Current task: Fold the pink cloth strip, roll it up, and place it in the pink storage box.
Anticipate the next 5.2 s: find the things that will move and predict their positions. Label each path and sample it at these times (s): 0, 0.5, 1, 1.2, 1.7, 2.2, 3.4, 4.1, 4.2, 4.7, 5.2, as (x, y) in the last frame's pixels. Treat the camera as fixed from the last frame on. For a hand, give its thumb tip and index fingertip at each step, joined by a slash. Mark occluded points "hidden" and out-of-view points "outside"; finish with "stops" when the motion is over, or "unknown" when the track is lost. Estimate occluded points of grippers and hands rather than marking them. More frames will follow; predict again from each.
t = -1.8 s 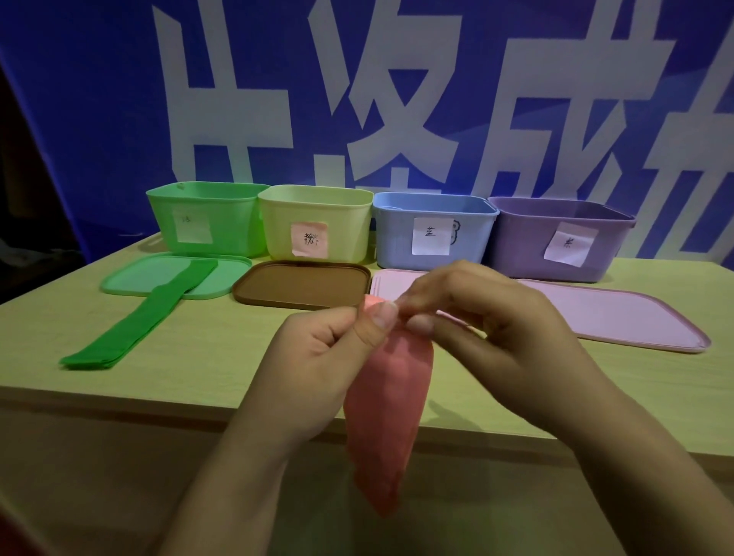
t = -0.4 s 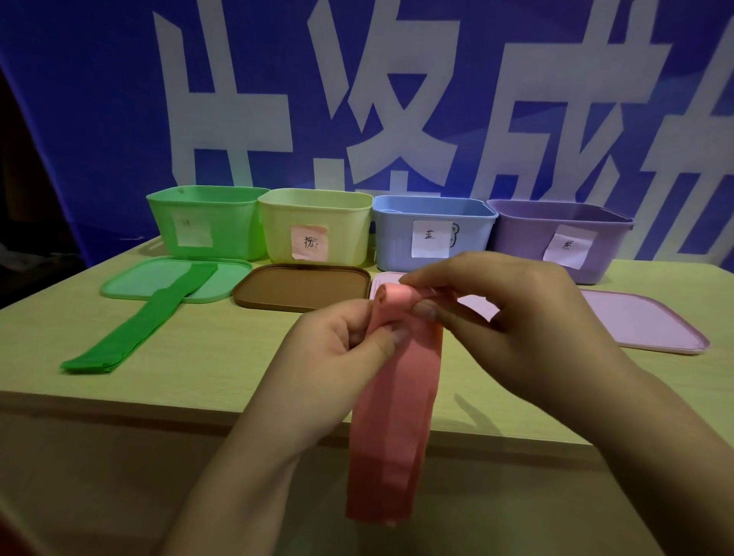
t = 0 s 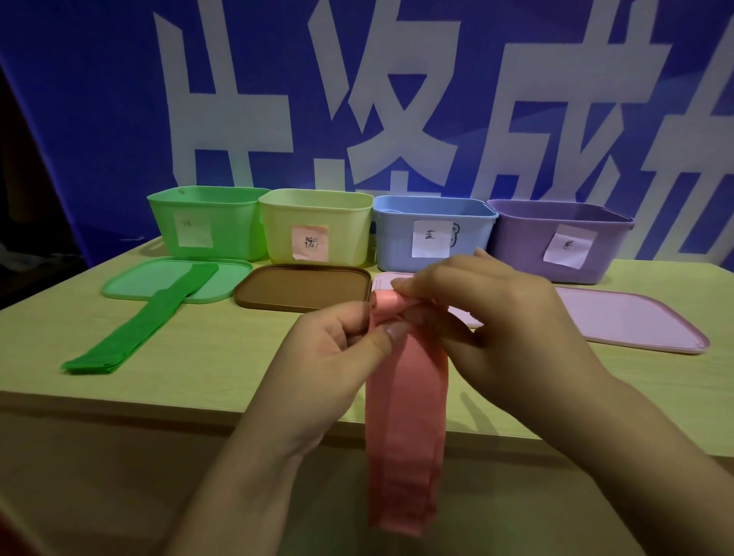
pink cloth strip: (407, 401) (393, 401) (399, 347) (406, 326) (422, 316) (412, 322) (420, 378) (399, 372) (396, 372) (409, 358) (409, 381)
left hand: (419, 330)/(433, 316) (395, 317)/(417, 310) (393, 320)/(378, 294) (383, 323)/(387, 302) (408, 325)/(402, 335) (394, 317)/(385, 303) (403, 375)/(431, 320) (379, 374)/(430, 321) (375, 371)/(426, 321) (394, 356)/(417, 326) (405, 308)/(432, 289)
right hand: (417, 311)/(396, 289) (414, 306)/(380, 279) (425, 270)/(415, 245) (435, 250)/(426, 217) (452, 241)/(440, 208) (457, 230)/(442, 193) (436, 272)/(423, 243) (433, 303)/(413, 290) (435, 305)/(417, 295) (434, 283)/(421, 244) (429, 283)/(407, 245)

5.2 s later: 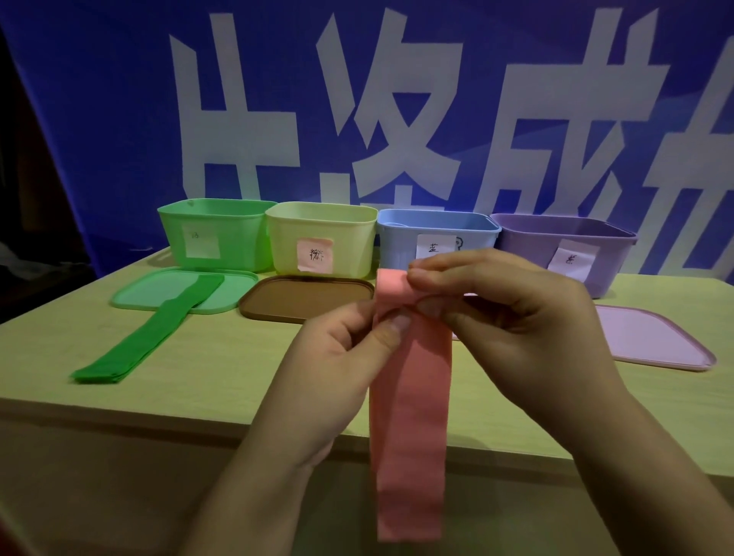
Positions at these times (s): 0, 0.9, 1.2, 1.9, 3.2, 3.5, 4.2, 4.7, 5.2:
pink cloth strip: (412, 395) (397, 388) (393, 438) (405, 402) (405, 410) (408, 405) (419, 380) (419, 401) (413, 394)
left hand: (408, 323)/(435, 305) (400, 346)/(417, 344) (397, 372)/(418, 348) (404, 374)/(419, 364) (416, 377)/(426, 359) (419, 382)/(427, 351) (415, 370)/(428, 366) (431, 394)/(438, 380) (447, 349)/(433, 350)
right hand: (431, 299)/(411, 262) (419, 340)/(400, 312) (405, 356)/(398, 329) (423, 349)/(415, 313) (418, 366)/(406, 341) (430, 361)/(412, 330) (448, 350)/(436, 318) (443, 354)/(444, 318) (426, 363)/(419, 329)

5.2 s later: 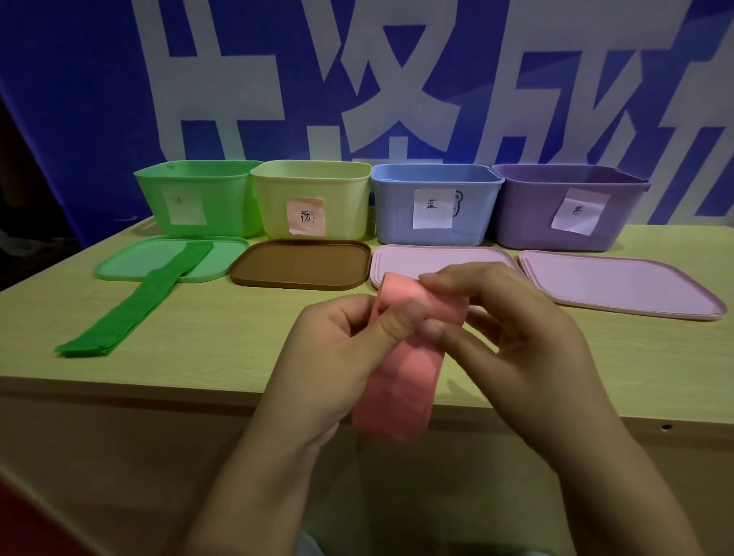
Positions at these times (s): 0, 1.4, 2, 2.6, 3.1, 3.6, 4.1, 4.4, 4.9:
pink cloth strip: (409, 355) (420, 360) (411, 378) (397, 369) (412, 354) (414, 365) (405, 361) (405, 362) (411, 344)
left hand: (446, 304)/(431, 308) (431, 344)/(422, 353) (416, 362)/(419, 368) (403, 334)/(403, 345) (408, 334)/(433, 332) (426, 352)/(425, 351) (438, 331)/(427, 325) (430, 329)/(426, 321) (401, 354)/(416, 335)
right hand: (423, 322)/(414, 284) (449, 301)/(434, 269) (423, 341)/(410, 284) (434, 337)/(408, 287) (454, 334)/(434, 289) (435, 313)/(441, 274) (407, 337)/(413, 292) (433, 327)/(417, 295) (433, 326)/(429, 289)

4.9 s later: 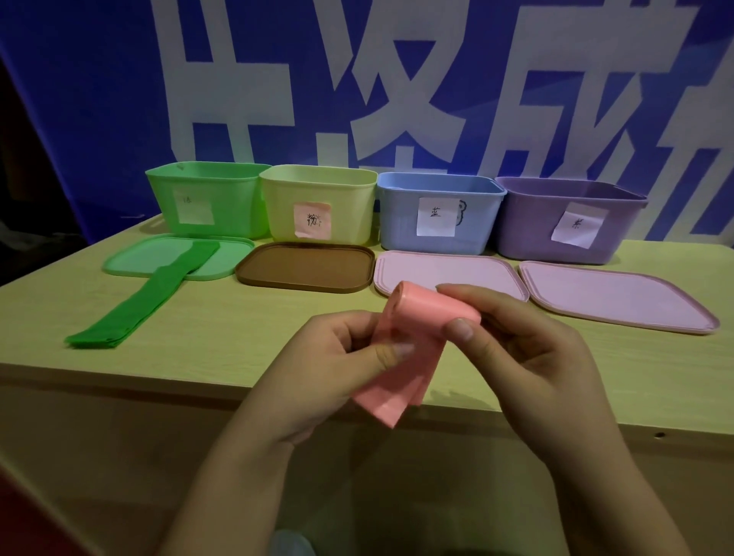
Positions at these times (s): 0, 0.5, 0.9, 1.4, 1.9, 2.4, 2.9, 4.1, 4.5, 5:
pink cloth strip: (419, 342) (425, 331) (445, 291) (455, 291) (455, 302) (454, 305) (448, 317) (436, 308) (453, 301) (435, 305)
left hand: (410, 351)/(423, 334) (418, 341)/(429, 334) (397, 334)/(391, 313) (404, 327)/(398, 323) (422, 326)/(407, 299) (425, 331)/(427, 331) (429, 355)/(439, 299) (423, 339)/(433, 312) (450, 335)/(443, 332) (445, 316)/(432, 327)
right hand: (441, 325)/(438, 290) (452, 318)/(447, 285) (476, 282)/(484, 248) (509, 289)/(495, 251) (486, 288)/(491, 255) (499, 297)/(492, 259) (469, 313)/(477, 271) (464, 315)/(458, 277) (483, 300)/(479, 262) (441, 315)/(442, 272)

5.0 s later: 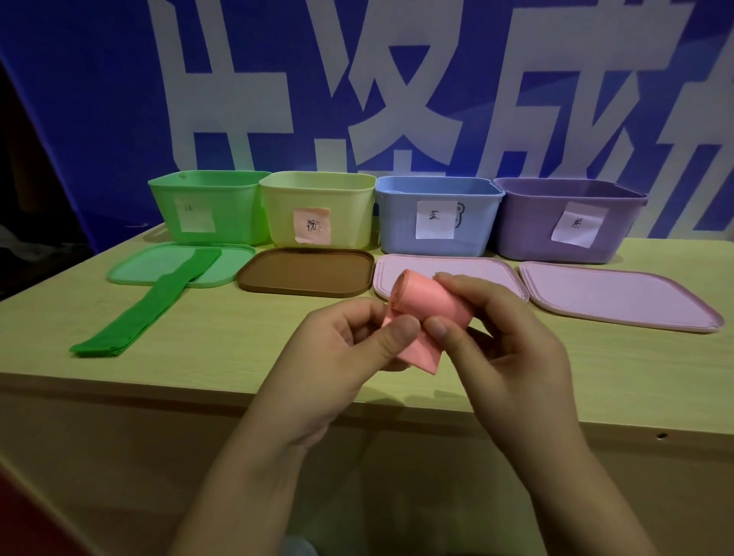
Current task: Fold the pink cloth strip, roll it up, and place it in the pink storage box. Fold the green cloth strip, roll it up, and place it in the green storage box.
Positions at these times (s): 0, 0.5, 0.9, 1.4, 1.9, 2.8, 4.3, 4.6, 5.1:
pink cloth strip: (425, 310) (429, 316) (425, 320) (442, 354) (437, 361) (338, 225) (328, 221) (325, 218) hidden
left hand: (435, 320)/(424, 331) (428, 335)/(428, 316) (427, 330)/(428, 310) (424, 374)/(458, 311) (443, 360)/(455, 333) (321, 229)/(329, 217) (326, 182)/(322, 220) (317, 154)/(317, 189) (222, 185)/(221, 203)
right hand: (432, 319)/(433, 276) (437, 328)/(432, 295) (419, 341)/(417, 293) (458, 305)/(447, 341) (466, 323)/(457, 358) (327, 248)/(336, 211) (334, 226)/(324, 220) (329, 210)/(322, 202) (224, 208)/(232, 207)

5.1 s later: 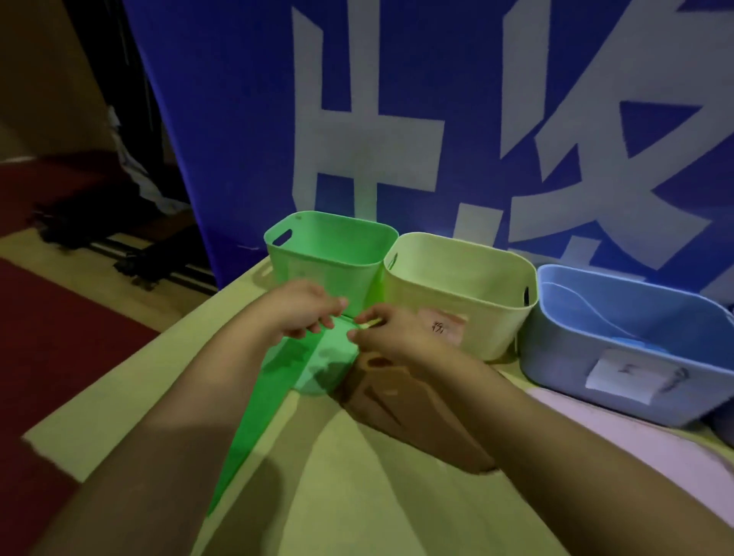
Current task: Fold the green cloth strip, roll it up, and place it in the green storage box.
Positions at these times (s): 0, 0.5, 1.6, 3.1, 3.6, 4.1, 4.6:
green cloth strip: (264, 395) (261, 391) outside outside outside outside outside
left hand: (345, 298)/(340, 315) (265, 384)/(246, 381) outside outside outside outside outside
right hand: (345, 333)/(352, 324) (276, 403)/(274, 415) outside outside outside outside outside

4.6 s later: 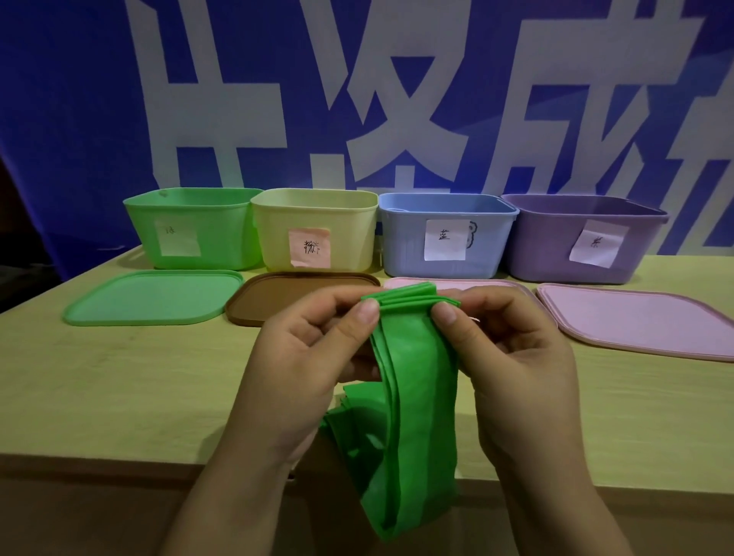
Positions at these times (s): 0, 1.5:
green cloth strip: (411, 418) (428, 393)
left hand: (376, 309)/(398, 298) (425, 268)/(432, 204)
right hand: (440, 317)/(448, 313) (462, 250)/(448, 216)

